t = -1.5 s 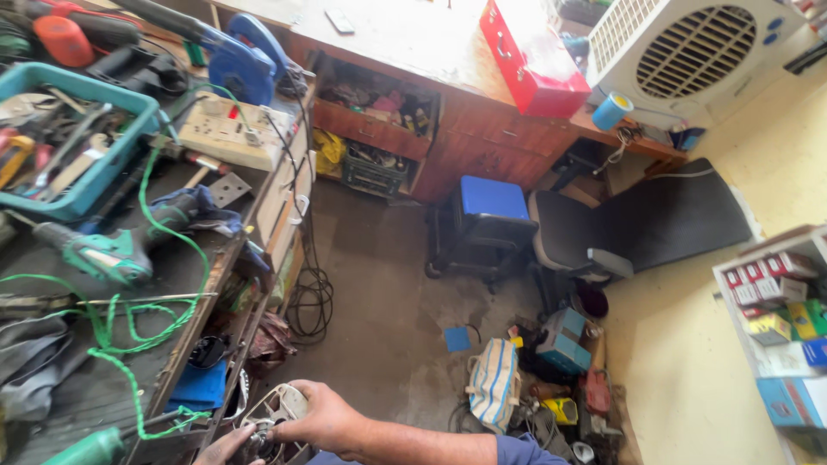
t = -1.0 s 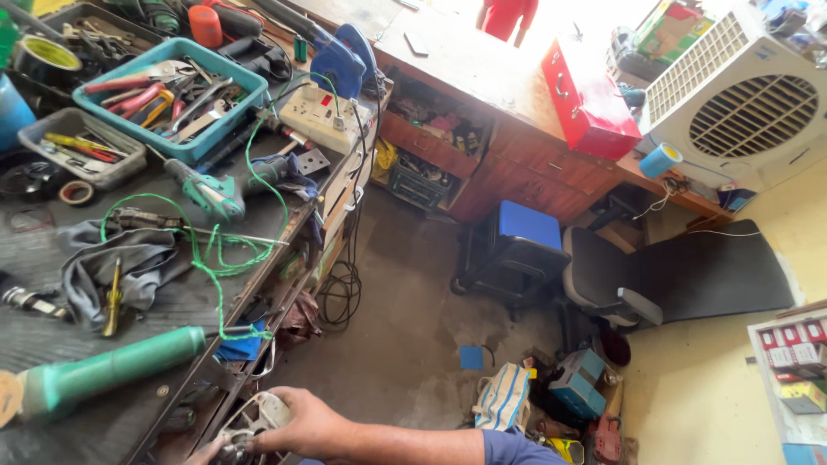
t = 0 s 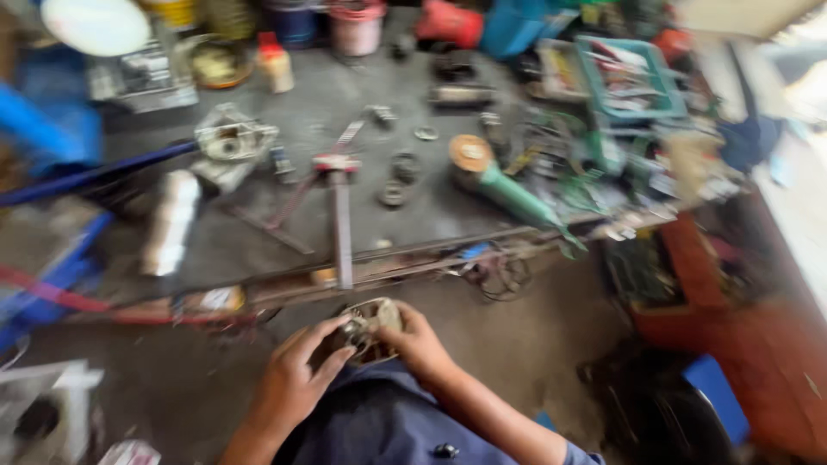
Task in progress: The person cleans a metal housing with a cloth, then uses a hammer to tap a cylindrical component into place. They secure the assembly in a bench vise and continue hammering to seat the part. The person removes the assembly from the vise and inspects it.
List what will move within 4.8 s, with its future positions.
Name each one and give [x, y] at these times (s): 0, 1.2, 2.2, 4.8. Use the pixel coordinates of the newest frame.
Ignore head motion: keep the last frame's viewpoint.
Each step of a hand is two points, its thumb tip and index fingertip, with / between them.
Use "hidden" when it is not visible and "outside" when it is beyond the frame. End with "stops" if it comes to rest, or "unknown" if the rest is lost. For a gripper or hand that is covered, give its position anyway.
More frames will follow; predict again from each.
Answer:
silver metal bearing housing plate: [375, 325] [238, 226] stops
short steel crankshaft: [351, 335] [33, 332] [36, 305] hidden
left hand: [350, 349]/[342, 316] outside outside/[12, 359] unknown
right hand: [374, 326]/[370, 307] outside outside outside

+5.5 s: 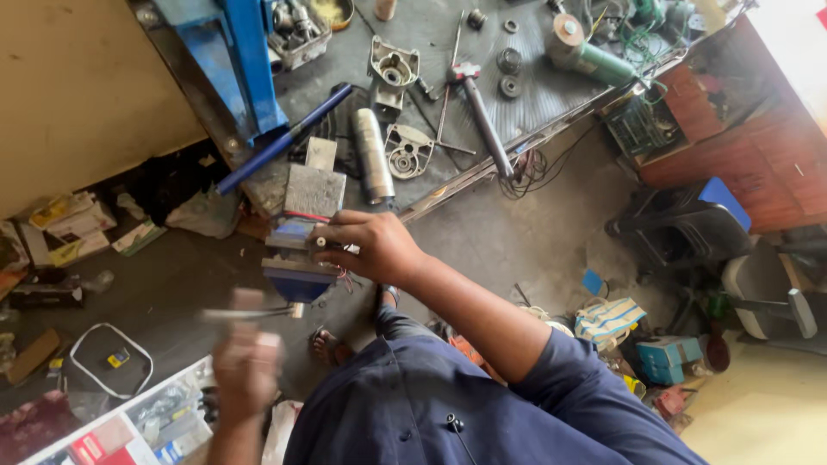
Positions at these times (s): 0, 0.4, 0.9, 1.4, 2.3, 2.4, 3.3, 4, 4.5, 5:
silver metal bearing housing plate: [408, 151] [408, 151] [408, 151] [408, 151] [408, 151] [408, 151] [408, 151] [408, 151] [408, 151] [441, 135]
red-headed hammer: [482, 114] [482, 114] [482, 114] [482, 114] [490, 107] [486, 103] [506, 108] [496, 126] [501, 125] [510, 120]
metal rod handle of the bench vise: [248, 314] [239, 299] [296, 314] [245, 291] [224, 270] stops
left hand: [275, 326]/[273, 294] [268, 308]/[244, 263] [322, 302]/[322, 266] [173, 263]/[195, 283] [347, 264]/[347, 259] [369, 259]/[368, 253] [497, 127]/[493, 116] [517, 136]/[515, 129] [451, 156]/[428, 119] [483, 147]/[439, 89]
right hand: [322, 260]/[313, 237] [322, 260]/[311, 239] [320, 259]/[312, 240] [321, 259]/[313, 240] [505, 158]/[506, 147] [513, 152]/[516, 141] [536, 113]/[514, 120] [525, 146]/[525, 141] [522, 140]/[518, 149] [530, 120]/[522, 146]

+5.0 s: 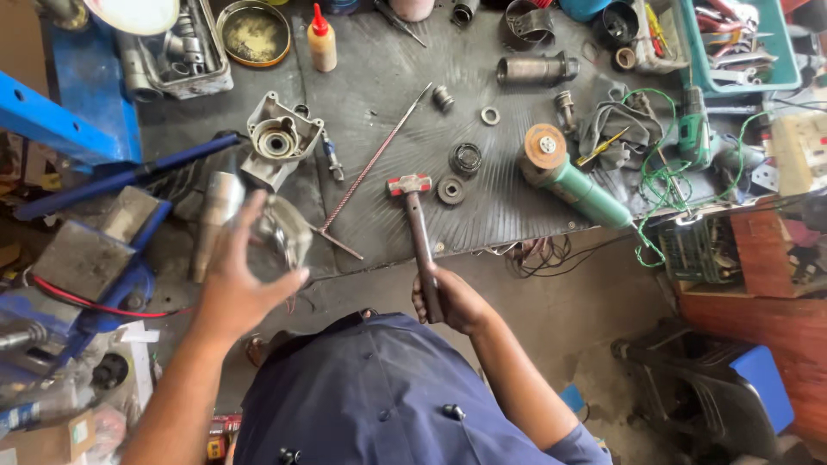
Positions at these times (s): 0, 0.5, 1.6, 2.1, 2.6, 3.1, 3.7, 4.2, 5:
silver metal bearing housing plate: [278, 239] outside outside outside outside outside outside outside outside
red-headed hammer: [420, 235] [329, 299] outside [176, 423] [174, 441] [174, 450] outside outside outside
left hand: [305, 278]/[257, 194] outside outside outside outside outside outside outside outside
right hand: [424, 251]/[407, 277] [345, 314]/[342, 318] [15, 371]/[62, 325] [200, 424]/[205, 398] [197, 428]/[205, 399] [195, 444]/[208, 411] [41, 436]/[61, 388] [17, 432]/[34, 382] [28, 424]/[53, 378]

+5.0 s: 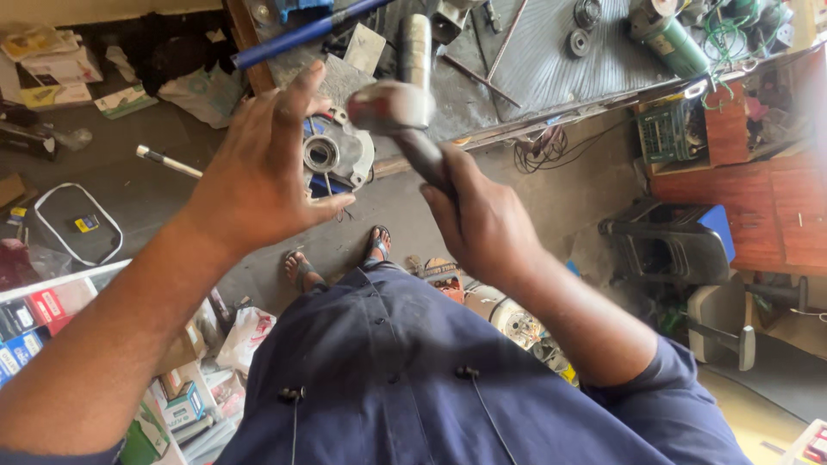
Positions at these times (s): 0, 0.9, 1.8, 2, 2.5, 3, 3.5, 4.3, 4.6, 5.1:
silver metal bearing housing plate: [333, 152] [336, 156] [335, 152] [344, 155] [353, 158] [330, 151] [325, 165] [599, 182] [614, 219] [704, 221]
short steel crankshaft: hidden hidden hidden hidden hidden hidden hidden [540, 186] [552, 217] [648, 215]
red-headed hammer: [413, 139] [419, 155] [403, 162] [428, 142] [515, 73] [505, 67] [509, 86] stops
metal rod handle of the bench vise: [171, 163] [171, 163] [171, 163] [171, 163] [171, 163] [171, 163] [261, 186] [245, 184] [410, 161] hidden
left hand: [345, 206]/[312, 67] [350, 207]/[316, 71] [357, 205]/[326, 58] [348, 210]/[333, 66] [345, 199]/[375, 90] [307, 154]/[305, 65] [293, 159]/[274, 161] [235, 203]/[204, 164] [533, 248]/[536, 193] [679, 224]/[698, 192]
right hand: [422, 200]/[433, 163] [428, 194]/[447, 173] [442, 190]/[464, 172] [442, 193]/[462, 187] [508, 96]/[533, 53] [484, 86]/[509, 34] [319, 225]/[326, 97] [595, 226]/[596, 131] [635, 252]/[593, 182] [725, 231]/[666, 189]

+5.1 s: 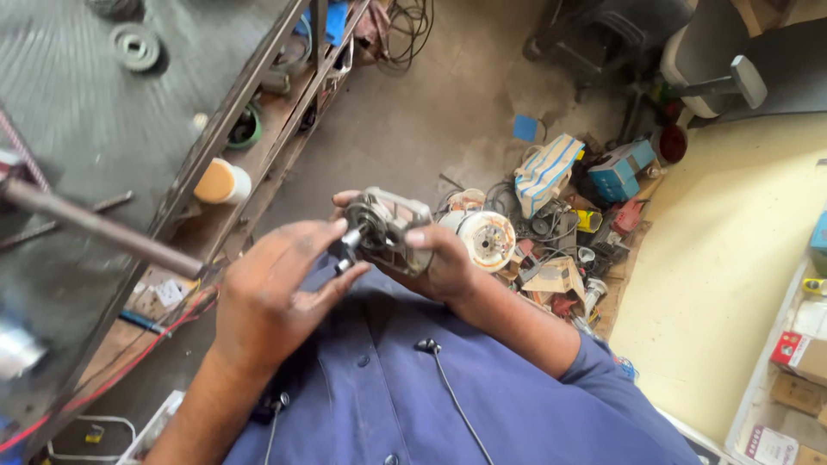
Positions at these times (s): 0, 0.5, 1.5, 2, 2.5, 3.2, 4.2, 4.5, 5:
silver metal bearing housing plate: [392, 232] [406, 141] outside outside outside outside outside outside outside
short steel crankshaft: [350, 245] [366, 145] outside outside outside outside outside outside outside
red-headed hammer: [90, 226] [90, 226] [90, 226] [90, 226] [43, 191] [196, 142] [162, 183] [126, 125] [75, 121]
left hand: [363, 264]/[340, 220] [369, 174]/[355, 147] outside outside [123, 187]/[51, 204] [158, 129]/[117, 117] [151, 111]/[106, 93] [160, 142]/[138, 135] [100, 122]/[107, 141]
right hand: [416, 240]/[343, 199] [426, 112]/[390, 113] outside outside outside outside outside [195, 0]/outside outside

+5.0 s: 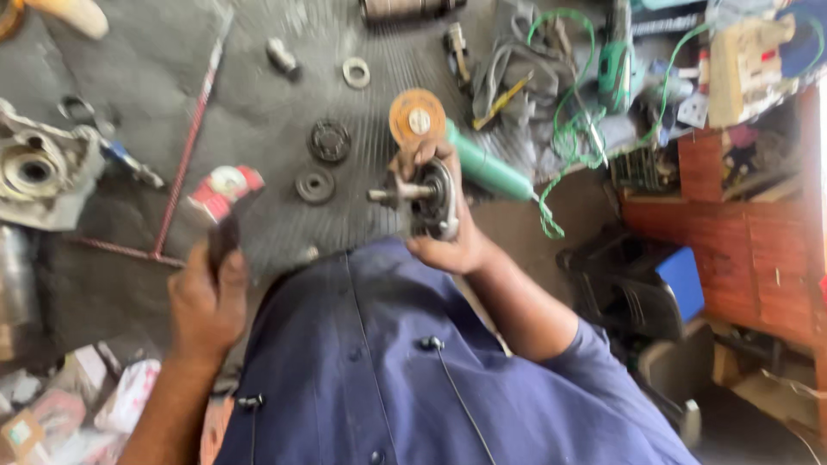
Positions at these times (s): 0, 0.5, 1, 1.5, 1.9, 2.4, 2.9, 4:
silver metal bearing housing plate: [437, 200] [396, 230] [410, 238] [423, 244] [411, 254] [415, 259] [391, 267] [315, 298]
short steel crankshaft: [401, 194] [375, 190] [392, 206] [393, 226] [377, 254] [382, 265] [360, 279] [292, 312]
red-headed hammer: [225, 226] [330, 352] [273, 178] [232, 204] [219, 226] stops
left hand: [243, 252]/[232, 246] [305, 308]/[274, 277] [272, 233]/[241, 223] [235, 226]/[204, 219] [362, 289]/[341, 235] [387, 274]/[372, 258] [365, 299]/[348, 278] [271, 317]/[273, 298]
right hand: [408, 242]/[410, 159] [418, 204]/[355, 207] [442, 212]/[376, 211] [438, 256]/[385, 208] [410, 293]/[377, 229] [406, 304]/[383, 233] [401, 305]/[350, 241] [331, 315]/[292, 303]

